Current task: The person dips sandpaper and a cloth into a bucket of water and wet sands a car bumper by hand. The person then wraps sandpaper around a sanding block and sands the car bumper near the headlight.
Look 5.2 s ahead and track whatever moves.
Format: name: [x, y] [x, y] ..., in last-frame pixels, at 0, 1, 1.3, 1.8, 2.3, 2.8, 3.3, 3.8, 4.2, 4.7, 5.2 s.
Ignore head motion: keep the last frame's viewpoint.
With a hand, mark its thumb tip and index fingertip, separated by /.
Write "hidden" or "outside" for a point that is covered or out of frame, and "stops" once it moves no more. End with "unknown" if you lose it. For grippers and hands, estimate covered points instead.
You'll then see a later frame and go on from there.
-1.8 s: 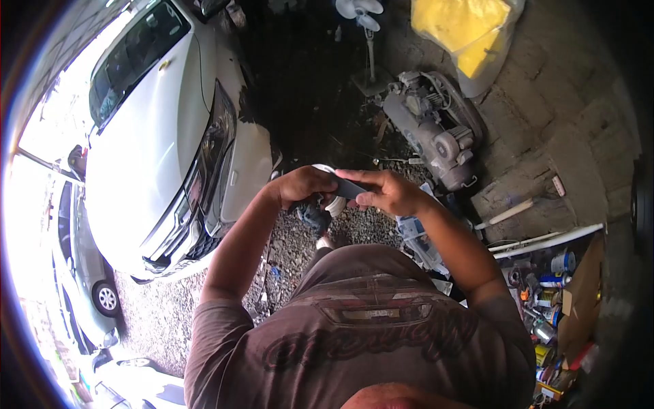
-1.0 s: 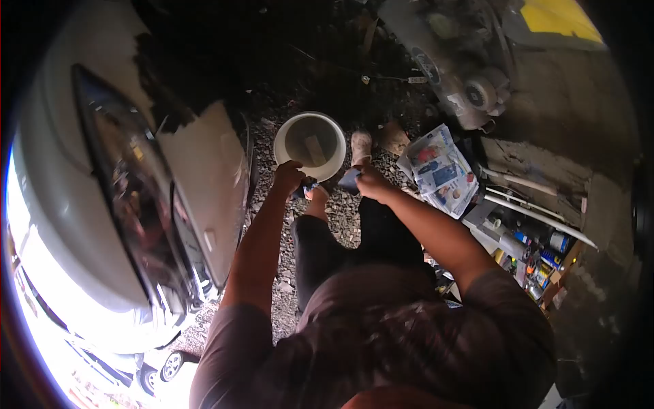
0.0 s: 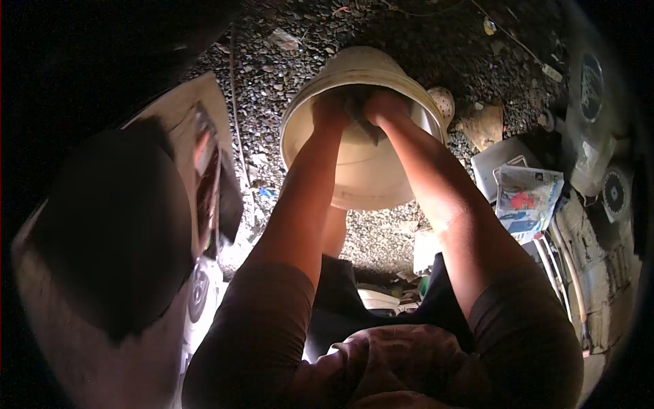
dark gray folded sandpaper: hidden [385, 149] [401, 175] [362, 204] [267, 271] [111, 371] [135, 371] [120, 353] [144, 389] [102, 356] [152, 384]
dark crumpled patterned cloth: hidden hidden [348, 189] [176, 312] hidden hidden hidden hidden hidden hidden hidden
left hand: [351, 107]/[341, 91] [360, 128]/[349, 117] [354, 189]/[345, 170] unknown
right hand: [369, 99]/[373, 86] [392, 155]/[384, 139] [407, 178]/[398, 162] [261, 398]/[202, 321] [139, 395]/[84, 350] [114, 359]/[49, 326] [127, 357]/[66, 340] [121, 350]/[51, 300] [131, 381]/[67, 344] unknown

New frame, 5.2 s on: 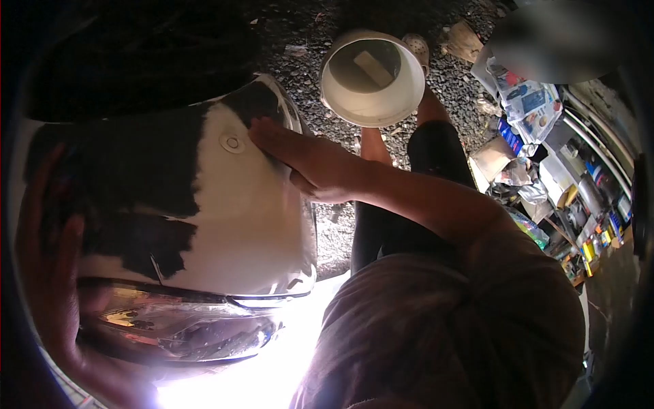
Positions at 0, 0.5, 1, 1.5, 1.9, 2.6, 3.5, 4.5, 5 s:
dark gray folded sandpaper: [276, 158] [274, 151] [272, 145] [270, 139] [276, 164] [264, 136] [270, 133] [277, 152] [274, 143]
dark crumpled patterned cloth: [61, 201] [60, 201] [62, 199] [60, 202] [66, 204] [83, 253] [100, 255] [102, 247] [99, 248]
left hand: [83, 223]/[54, 154] [71, 227]/[51, 156] [84, 227]/[55, 152] [82, 230]/[52, 153] [85, 221]/[57, 155] [77, 267]/[90, 216] [94, 279]/[103, 236] [95, 272]/[108, 224] [96, 275]/[100, 224]
right hand: [282, 165]/[255, 129] [280, 146]/[265, 105] [286, 171]/[260, 130] [278, 145]/[264, 105] [283, 160]/[259, 116] [279, 157]/[266, 110] [271, 150]/[262, 97] [283, 153]/[265, 114] [278, 121]/[265, 84]

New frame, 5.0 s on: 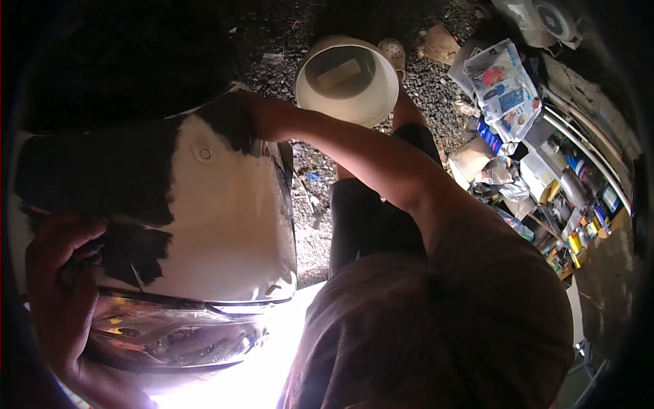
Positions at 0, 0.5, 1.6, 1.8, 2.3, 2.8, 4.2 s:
dark gray folded sandpaper: [246, 152] [244, 144] [243, 178] [243, 144] [245, 176] [245, 182] [244, 162]
dark crumpled patterned cloth: [84, 256] [87, 255] [89, 255] [86, 254] [91, 254] [90, 252] [114, 293]
left hand: [81, 281]/[84, 233] [84, 278]/[89, 235] [85, 274]/[94, 236] [83, 274]/[90, 236] [86, 263]/[94, 231] [85, 269]/[91, 233] [136, 303]/[116, 299]
right hand: [250, 130]/[237, 95] [255, 155]/[250, 123] [259, 172]/[232, 142] [255, 159]/[241, 130] [259, 185]/[234, 139] [262, 196]/[234, 145] [260, 168]/[239, 130]

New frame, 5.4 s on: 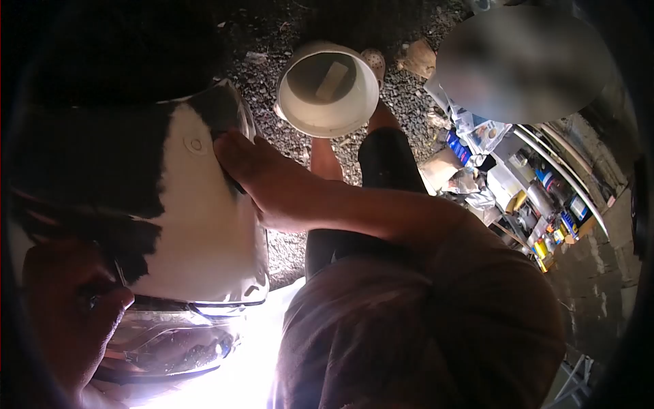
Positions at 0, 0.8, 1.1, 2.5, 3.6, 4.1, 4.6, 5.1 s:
dark gray folded sandpaper: [234, 181] [219, 143] [211, 155] [189, 146] [205, 136] [209, 140] [213, 143] [212, 134]
dark crumpled patterned cloth: [90, 300] [99, 289] [99, 283] [101, 277] [102, 280] [97, 282] [88, 282] [90, 285]
left hand: [115, 304]/[96, 291] [120, 301]/[99, 288] [124, 304]/[96, 290] [120, 291]/[103, 291] [117, 294]/[103, 295] [119, 308]/[98, 294] [116, 305]/[97, 293] [114, 302]/[96, 287]
right hand: [248, 185]/[221, 140] [233, 143]/[205, 109] [230, 153]/[198, 119] [204, 143]/[174, 99] [217, 140]/[194, 105] [229, 119]/[219, 101] [231, 147]/[200, 112] [225, 152]/[211, 110]

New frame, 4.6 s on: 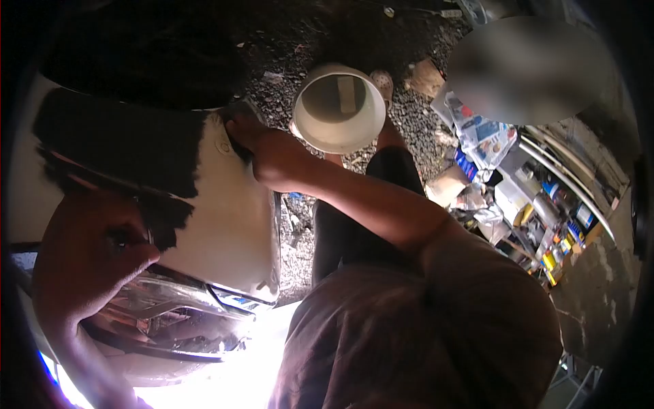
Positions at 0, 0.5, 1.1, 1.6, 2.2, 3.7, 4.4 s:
dark gray folded sandpaper: [239, 147] [238, 140] [230, 124] [256, 126] outside hidden hidden
dark crumpled patterned cloth: [123, 238] [124, 241] [127, 241] [122, 223] outside hidden hidden
left hand: [144, 262]/[129, 248] [142, 260]/[129, 243] [140, 255]/[129, 240] [152, 244]/[135, 197] outside unknown
right hand: [254, 151]/[229, 121] [248, 156]/[238, 120] [234, 123]/[226, 115] [267, 123]/[261, 105] outside unknown

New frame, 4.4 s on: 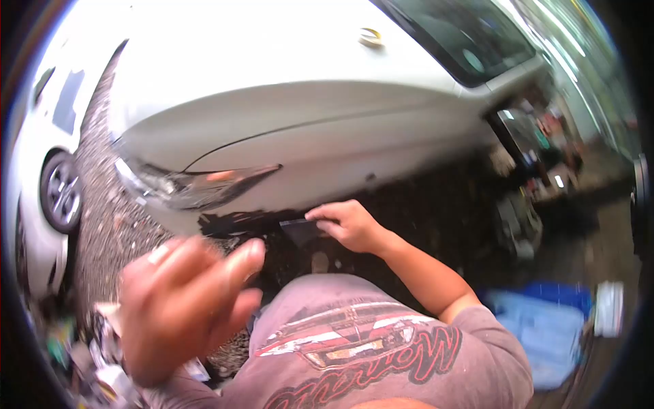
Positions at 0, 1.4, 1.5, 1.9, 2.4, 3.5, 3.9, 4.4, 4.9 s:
dark gray folded sandpaper: [302, 231] [239, 289] [241, 279] [231, 254] [234, 245] [220, 247] stops
dark crumpled patterned cloth: hidden [212, 215] [211, 224] [202, 235] [190, 231] [201, 249] stops
left hand: [255, 301]/[248, 256] [242, 291]/[233, 293] [246, 281]/[237, 281] [238, 254]/[228, 256] [238, 242]/[223, 249] [232, 244]/[216, 249] [236, 244]/[215, 248] [233, 244]/[211, 248] [222, 246]/[213, 249]
right hand: [321, 226]/[311, 217] [204, 223]/[197, 217] [209, 233]/[195, 223] [203, 245]/[195, 241] [188, 241]/[188, 236] [202, 263]/[206, 237] stops

